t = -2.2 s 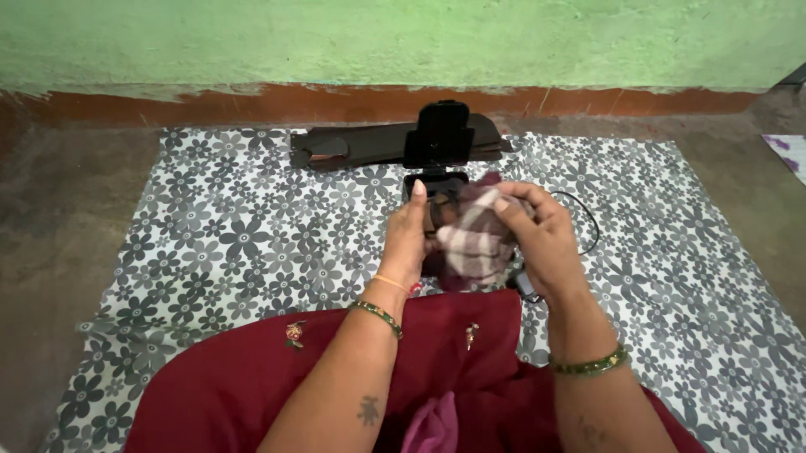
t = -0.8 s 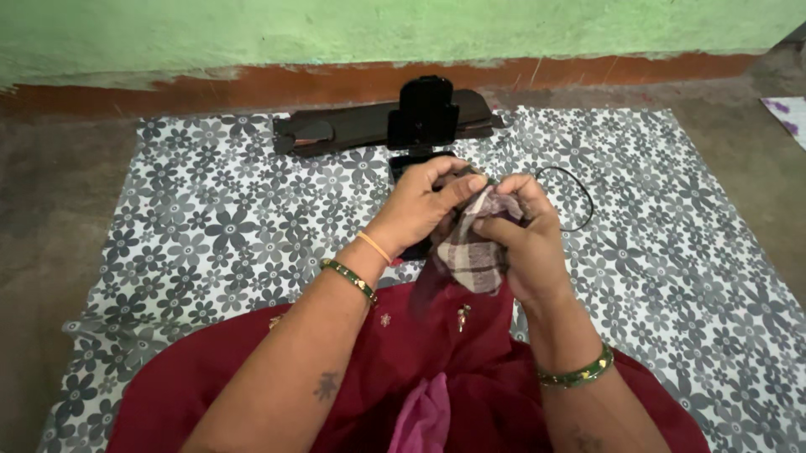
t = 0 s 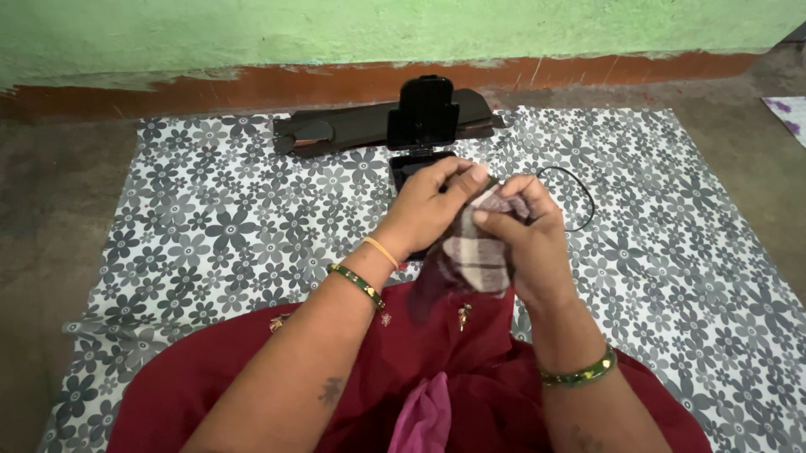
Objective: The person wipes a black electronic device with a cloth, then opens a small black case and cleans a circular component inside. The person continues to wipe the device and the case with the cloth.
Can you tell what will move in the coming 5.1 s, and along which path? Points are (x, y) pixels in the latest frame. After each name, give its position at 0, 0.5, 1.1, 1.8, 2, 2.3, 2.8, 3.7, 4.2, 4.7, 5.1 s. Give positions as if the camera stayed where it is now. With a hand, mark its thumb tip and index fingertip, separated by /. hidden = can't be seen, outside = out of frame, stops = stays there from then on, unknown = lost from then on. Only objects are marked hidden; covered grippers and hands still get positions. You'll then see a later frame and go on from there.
maroon and cream plaid cloth: (474, 249) (464, 233) (477, 253) (482, 251) (474, 245) (474, 232) (515, 250) (527, 233) (518, 228) (501, 243) (505, 261)
round black-framed mesh coffee filter: (471, 196) (449, 207) (471, 200) (481, 198) (470, 198) (464, 201) (478, 206) (459, 183) (478, 194) (506, 203) (504, 197)
left hand: (478, 173)/(473, 178) (448, 148)/(462, 207) (476, 160)/(473, 200) (485, 174)/(485, 186) (482, 164)/(467, 204) (465, 155)/(463, 213) (488, 185)/(478, 188) (454, 166)/(466, 179) (475, 183)/(484, 199) (504, 206)/(508, 221) (503, 220)/(514, 218)
right hand: (479, 216)/(500, 200) (460, 247)/(464, 225) (478, 227)/(497, 206) (491, 221)/(511, 196) (464, 236)/(483, 209) (462, 238)/(476, 214) (522, 219)/(541, 190) (558, 192)/(555, 181) (556, 187)/(563, 181) (542, 182)/(528, 169) (531, 186)/(516, 175)

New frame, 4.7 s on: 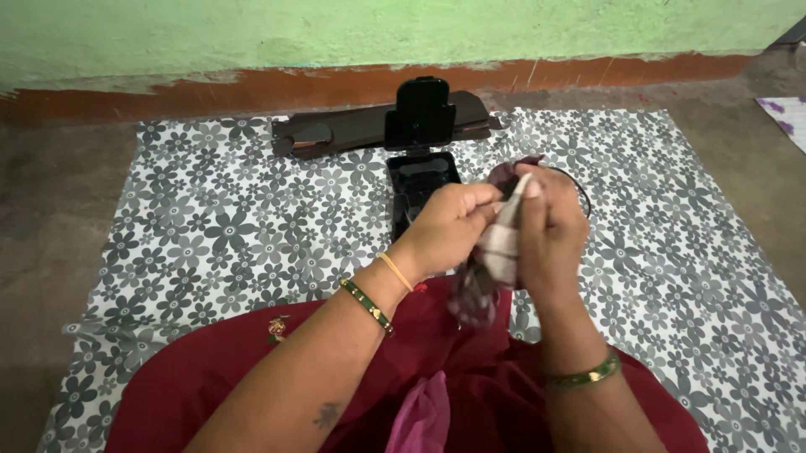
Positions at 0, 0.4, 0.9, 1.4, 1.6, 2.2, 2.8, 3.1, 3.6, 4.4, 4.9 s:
maroon and cream plaid cloth: (497, 244) (501, 262) (500, 265) (506, 255) (510, 271) (507, 265) (510, 268) (507, 267) (504, 262) (537, 265) (572, 265)
round black-framed mesh coffee filter: (502, 205) (500, 199) (507, 202) (508, 205) (518, 203) (519, 205) (511, 205) (503, 198) (512, 193) (558, 198) (608, 176)
left hand: (500, 208)/(504, 223) (499, 222)/(510, 220) (502, 225)/(515, 227) (502, 217)/(521, 218) (507, 218)/(527, 214) (503, 217)/(505, 206) (486, 222)/(493, 216) (473, 218)/(480, 215) (491, 228)/(497, 182) (472, 285)/(448, 266) (445, 288)/(438, 281)
right hand: (537, 184)/(523, 172) (527, 189)/(511, 178) (535, 182)/(508, 179) (539, 184)/(516, 178) (548, 184)/(504, 188) (558, 186)/(517, 185) (537, 198)/(512, 194) (541, 189)/(512, 207) (526, 201)/(512, 201) (563, 206)/(550, 204) (612, 189)/(601, 191)

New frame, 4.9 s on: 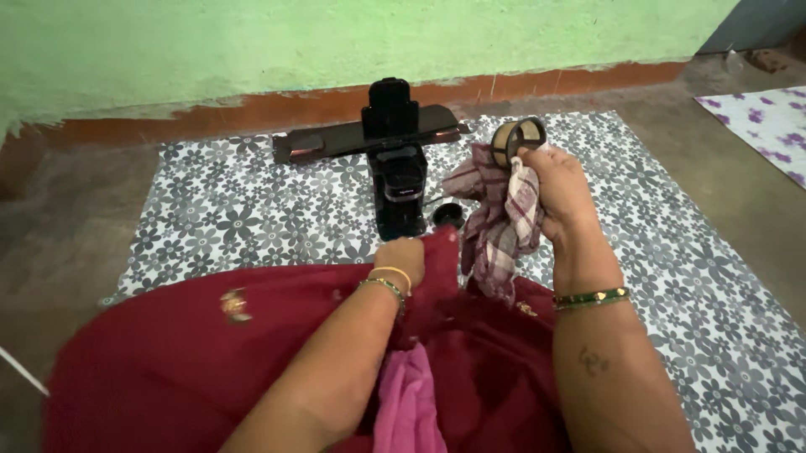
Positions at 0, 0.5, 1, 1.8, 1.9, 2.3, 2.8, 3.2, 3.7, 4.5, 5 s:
maroon and cream plaid cloth: (501, 214) (473, 207) (462, 173) (496, 187) (501, 187) (492, 184) (496, 183) (504, 180) (496, 179) (461, 209) (437, 214)
round black-framed mesh coffee filter: (518, 141) (491, 125) (476, 78) (506, 104) (511, 103) (503, 101) (508, 98) (518, 99) (511, 97) (445, 149) (414, 165)
left hand: (417, 260)/(412, 257) (318, 251)/(317, 252) (328, 266)/(330, 253) (421, 329)/(390, 297) (420, 324)/(395, 301) (428, 321)/(402, 298) (441, 315)/(413, 268) (458, 337)/(444, 306) (472, 355)/(464, 322) (426, 142)/(445, 165) (423, 166)/(430, 165)
right hand: (522, 151)/(514, 153) (496, 136)/(489, 139) (484, 92)/(477, 94) (511, 115)/(502, 115) (515, 113)/(506, 113) (508, 112)/(499, 111) (514, 109)/(505, 108) (522, 109)/(512, 108) (515, 107)/(506, 107) (459, 159)/(458, 155) (452, 174)/(463, 155)

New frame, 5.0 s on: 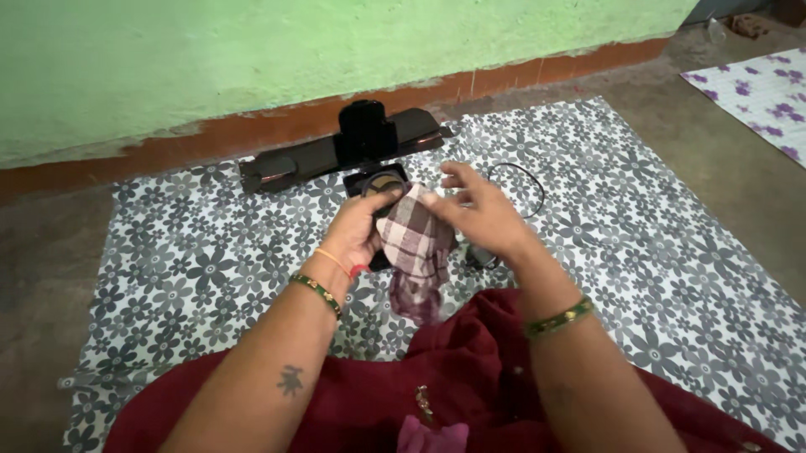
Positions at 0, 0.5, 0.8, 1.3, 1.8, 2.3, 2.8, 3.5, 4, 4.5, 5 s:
maroon and cream plaid cloth: (417, 244) (423, 238) (421, 240) (405, 228) (402, 226) (420, 249) (428, 225) (420, 238) (398, 191) (361, 146) (383, 200)
round black-framed mesh coffee filter: (385, 191) (392, 186) (394, 185) (371, 179) (380, 176) (383, 189) (406, 189) (397, 190) (353, 149) (305, 91) (355, 148)
left hand: (396, 192)/(404, 189) (404, 186)/(409, 185) (405, 182)/(410, 182) (379, 173)/(385, 176) (390, 167)/(396, 167) (384, 172)/(376, 169) (413, 175)/(424, 171) (404, 196)/(416, 177) (368, 136)/(376, 123) (315, 70)/(318, 57) (368, 137)/(381, 122)
right hand: (429, 201)/(441, 174) (534, 288)/(539, 288) (569, 260)/(571, 265) (580, 310)/(592, 312) (500, 186)/(508, 179) (426, 220)/(424, 190) (434, 213)/(441, 186) (407, 230)/(420, 184) (469, 192)/(474, 171) (514, 321)/(534, 318) (547, 309)/(562, 319)

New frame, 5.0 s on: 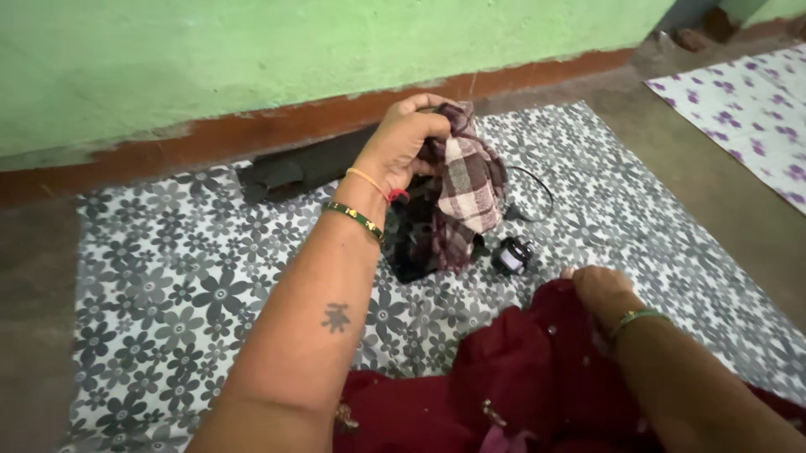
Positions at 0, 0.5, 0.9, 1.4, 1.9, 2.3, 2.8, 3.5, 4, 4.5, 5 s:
maroon and cream plaid cloth: (462, 186) (486, 202) (469, 204) (474, 219) (465, 210) (458, 201) (448, 210) (449, 206) (453, 215) (453, 197) (434, 202)
round black-framed mesh coffee filter: (431, 136) (461, 152) (436, 159) (439, 180) (425, 175) (419, 168) (411, 176) (411, 175) (420, 178) (410, 182) (421, 185)
left hand: (450, 124)/(456, 108) (472, 150)/(483, 133) (450, 165)/(459, 142) (455, 189)/(461, 164) (444, 180)/(450, 154) (437, 175)/(442, 147) (428, 185)/(433, 159) (430, 180)/(431, 157) (441, 168)/(437, 164) (384, 141)/(424, 169) (414, 152)/(433, 175)
right hand: (571, 280)/(582, 288) (629, 256)/(632, 259) (634, 306)/(637, 310) (569, 304)/(580, 305) (586, 289)/(595, 293) (611, 290)/(619, 292) (452, 342)/(455, 341) (475, 187)/(467, 185) (442, 200)/(442, 171) (455, 186)/(455, 165) (443, 221)/(432, 200)

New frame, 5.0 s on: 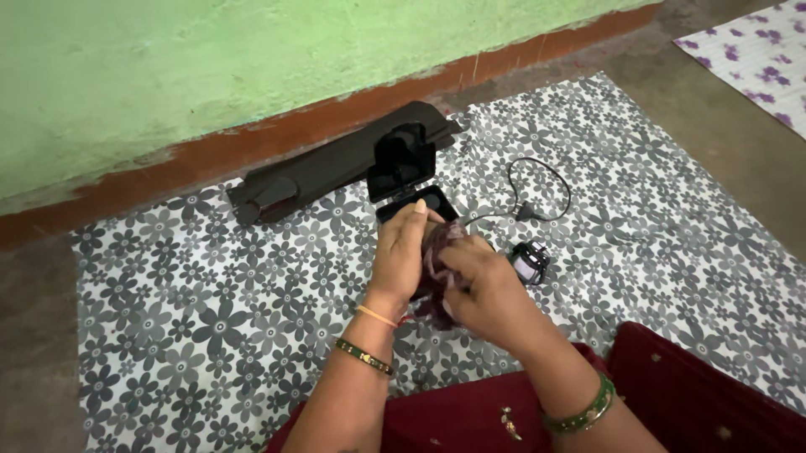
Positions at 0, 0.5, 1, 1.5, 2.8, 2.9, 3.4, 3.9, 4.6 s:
maroon and cream plaid cloth: (443, 267) (455, 308) (459, 290) (463, 299) (458, 276) (453, 287) (453, 268) (455, 286) (514, 300)
round black-framed mesh coffee filter: (428, 242) (457, 233) (455, 250) (460, 232) (450, 227) (450, 224) (440, 226) (459, 211) (509, 232)
left hand: (419, 204)/(442, 227) (446, 205)/(462, 214) (450, 211)/(461, 243) (471, 221)/(477, 221) (457, 212)/(466, 209) (453, 215)/(460, 194) (451, 211)/(456, 201) (461, 211)/(467, 196) (483, 227)/(493, 209)
right hand: (454, 289)/(440, 265) (459, 269)/(452, 239) (449, 291)/(451, 267) (466, 259)/(462, 242) (447, 264)/(456, 246) (447, 261)/(451, 236) (437, 269)/(444, 248) (463, 248)/(466, 212) (540, 233)/(529, 217)

